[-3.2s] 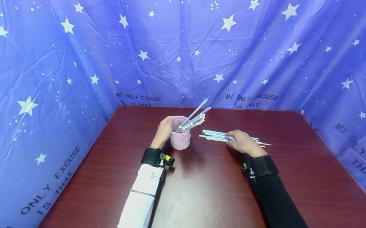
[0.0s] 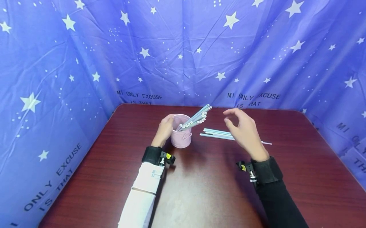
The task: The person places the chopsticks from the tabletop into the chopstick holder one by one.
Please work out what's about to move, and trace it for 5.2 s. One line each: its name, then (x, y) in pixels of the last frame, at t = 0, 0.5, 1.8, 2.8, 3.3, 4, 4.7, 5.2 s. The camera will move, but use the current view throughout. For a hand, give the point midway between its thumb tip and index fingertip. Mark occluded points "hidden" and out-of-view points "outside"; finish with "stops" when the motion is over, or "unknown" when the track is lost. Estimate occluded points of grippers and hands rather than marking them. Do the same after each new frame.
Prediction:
light blue chopstick: (227, 138) (227, 138) (226, 147) (225, 132) (233, 108) (217, 113) hidden hidden
right hand: (228, 117) (230, 138) (224, 147) (223, 127) (239, 107) (224, 111) (223, 115) (226, 133)

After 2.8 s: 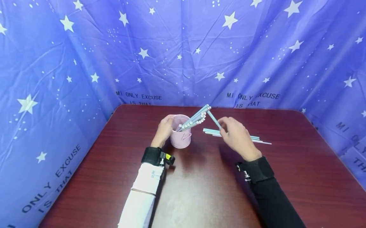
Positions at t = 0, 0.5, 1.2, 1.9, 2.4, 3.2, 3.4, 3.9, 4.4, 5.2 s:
light blue chopstick: (224, 132) (232, 108) (216, 112) hidden hidden hidden hidden hidden hidden hidden
lilac chopstick: (242, 139) (242, 139) (242, 139) (242, 139) (242, 139) (242, 145) (241, 145) (229, 136) (225, 119) (214, 114)
right hand: (223, 127) (238, 107) (223, 111) (222, 115) (225, 133) (227, 147) (225, 145) (224, 128) (232, 112) (228, 109)

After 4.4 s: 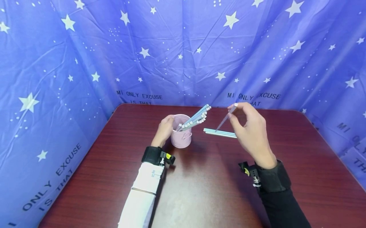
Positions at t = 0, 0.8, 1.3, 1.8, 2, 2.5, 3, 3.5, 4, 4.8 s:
lilac chopstick: (225, 118) (215, 114) (190, 111) stops
light blue chopstick: (230, 135) (230, 135) (230, 135) (230, 135) (231, 134) (232, 141) (232, 145) (233, 128) (246, 108) (213, 115)
pale green chopstick: (234, 137) (234, 137) (234, 137) (234, 137) (234, 137) (234, 143) (233, 146) stops
right hand: (233, 111) (229, 109) (224, 112) (230, 128) (230, 133) (231, 143) (232, 145) (233, 126) (244, 108) (224, 112)

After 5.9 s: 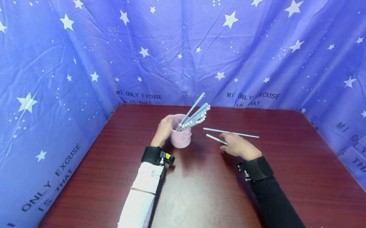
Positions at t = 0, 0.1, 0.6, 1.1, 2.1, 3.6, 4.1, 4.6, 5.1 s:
pale green chopstick: (233, 146) (233, 147) (231, 152) (228, 142) (233, 102) (186, 109) stops
light blue chopstick: (231, 132) (231, 132) (231, 132) (231, 132) (231, 132) (231, 132) (231, 133) (232, 139) (233, 147)
right hand: (223, 144) (223, 145) (224, 146) (224, 137) (240, 103) (218, 112) (224, 131) (226, 138) (226, 146)

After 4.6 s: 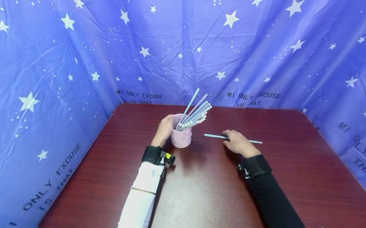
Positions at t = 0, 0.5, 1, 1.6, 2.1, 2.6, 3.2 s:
light blue chopstick: (233, 139) (233, 147) (235, 133) (237, 101) (201, 119) (193, 112) (193, 112)
right hand: (226, 138) (226, 146) (233, 122) (248, 101) (228, 109) (225, 112) (202, 133)

